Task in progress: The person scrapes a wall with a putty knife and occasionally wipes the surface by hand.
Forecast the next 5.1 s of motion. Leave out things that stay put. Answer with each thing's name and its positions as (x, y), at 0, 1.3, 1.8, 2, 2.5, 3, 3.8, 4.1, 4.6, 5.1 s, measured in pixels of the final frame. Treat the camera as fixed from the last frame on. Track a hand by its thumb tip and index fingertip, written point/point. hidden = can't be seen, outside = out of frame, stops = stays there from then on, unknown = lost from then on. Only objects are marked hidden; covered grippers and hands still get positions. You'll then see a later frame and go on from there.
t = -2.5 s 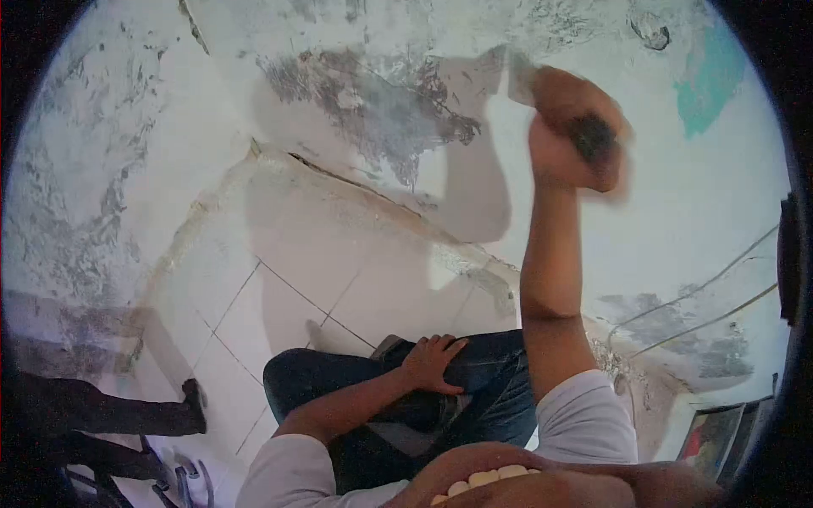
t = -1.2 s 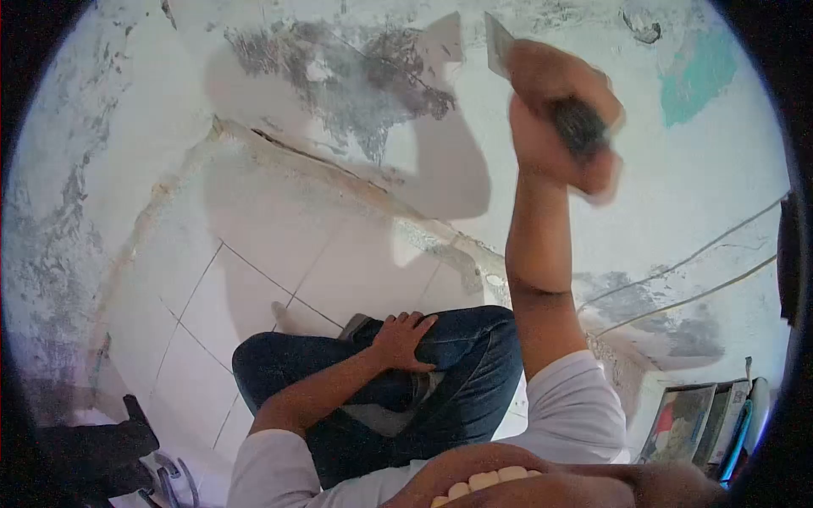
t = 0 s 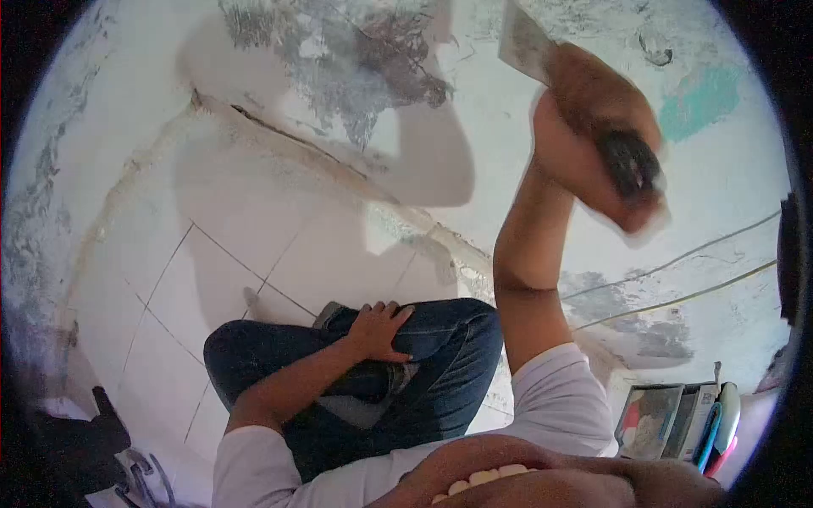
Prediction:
putty knife with black handle: (574, 102) (542, 66) (573, 100) (561, 85) (559, 89) (549, 76) (551, 86) (513, 61) (531, 57) (553, 70)
right hand: (639, 196)/(579, 107) (616, 104)/(554, 72) (628, 127)/(552, 64) (605, 79)/(538, 44) (612, 104)/(544, 61) (624, 140)/(540, 69) (630, 151)/(555, 90) (595, 105)/(524, 62) (641, 149)/(564, 83) (631, 107)/(547, 70)

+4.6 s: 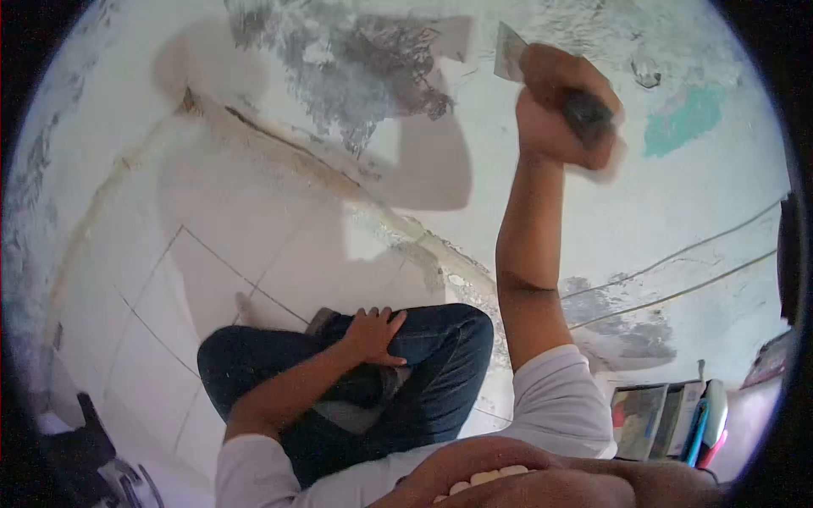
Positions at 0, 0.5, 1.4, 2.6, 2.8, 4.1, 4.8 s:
putty knife with black handle: (549, 86) (562, 97) (392, 247) (354, 271) (342, 270) stops
left hand: (403, 363)/(402, 313) (402, 362)/(402, 311) (403, 365)/(402, 313) (371, 365)/(388, 329) (242, 295)/(224, 264) (277, 284)/(272, 261) (266, 248)/(253, 225)
right hand: (635, 167)/(573, 110) (626, 132)/(556, 96) (383, 257)/(393, 254) (340, 278)/(352, 276) (331, 280)/(342, 276) (332, 288)/(340, 279) (331, 284)/(335, 277)

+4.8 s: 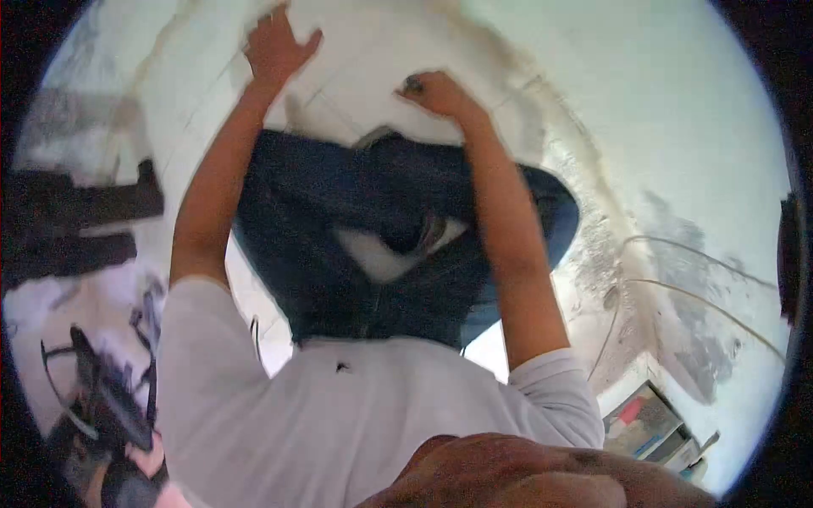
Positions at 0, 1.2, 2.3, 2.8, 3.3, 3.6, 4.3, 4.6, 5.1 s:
putty knife with black handle: (413, 84) outside outside outside outside outside outside outside outside

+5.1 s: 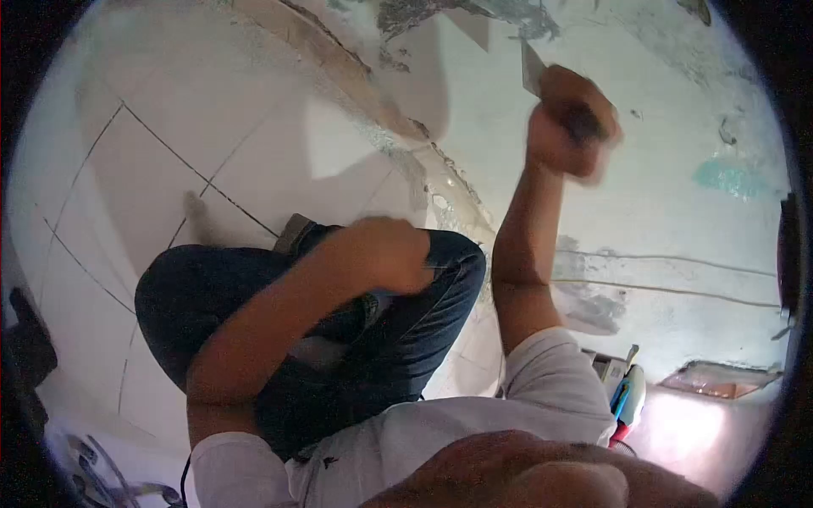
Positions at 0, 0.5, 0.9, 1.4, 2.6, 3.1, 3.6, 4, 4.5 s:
putty knife with black handle: (558, 97) (592, 108) (553, 82) (532, 84) (529, 82) (508, 63) (486, 67) (519, 80) (476, 72)
left hand: (424, 266)/(403, 256) (389, 302)/(383, 294) stops
right hand: (566, 95)/(543, 87) (637, 109)/(576, 73) (594, 87)/(562, 91) (556, 91)/(519, 76) (558, 74)/(511, 64) (530, 58)/(506, 61) (527, 57)/(500, 70) (552, 92)/(498, 72) (495, 86)/(472, 70)

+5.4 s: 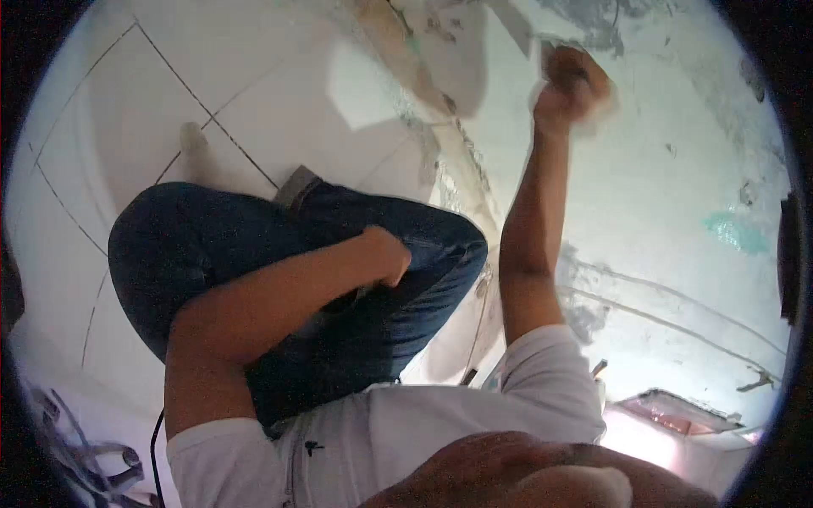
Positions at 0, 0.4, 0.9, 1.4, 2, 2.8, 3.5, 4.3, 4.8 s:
putty knife with black handle: (559, 70) (579, 89) (562, 84) (534, 65) (548, 91) (496, 62) (506, 63) (480, 66) (493, 58)
right hand: (566, 70)/(543, 61) (591, 88)/(552, 63) (566, 76)/(536, 67) (575, 91)/(536, 71) (564, 99)/(528, 78) (510, 74)/(497, 75) (523, 75)/(509, 75) (459, 86)/(473, 78) (499, 72)/(500, 77)

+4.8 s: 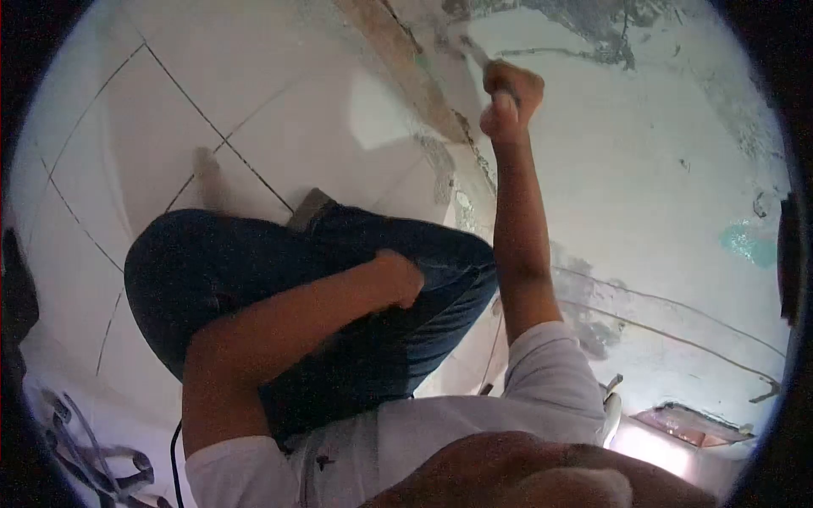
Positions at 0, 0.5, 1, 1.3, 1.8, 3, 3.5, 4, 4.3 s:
putty knife with black handle: (495, 76) (437, 110) (411, 147) (388, 150) (450, 144) (523, 100) (514, 88) (484, 83) (485, 86)
right hand: (501, 92)/(505, 95) (415, 128)/(432, 112) (391, 137)/(401, 148) (376, 147)/(391, 142) (440, 131)/(431, 142) (534, 108)/(502, 100) (527, 100)/(501, 98) (481, 111)/(477, 98) (503, 111)/(483, 102)

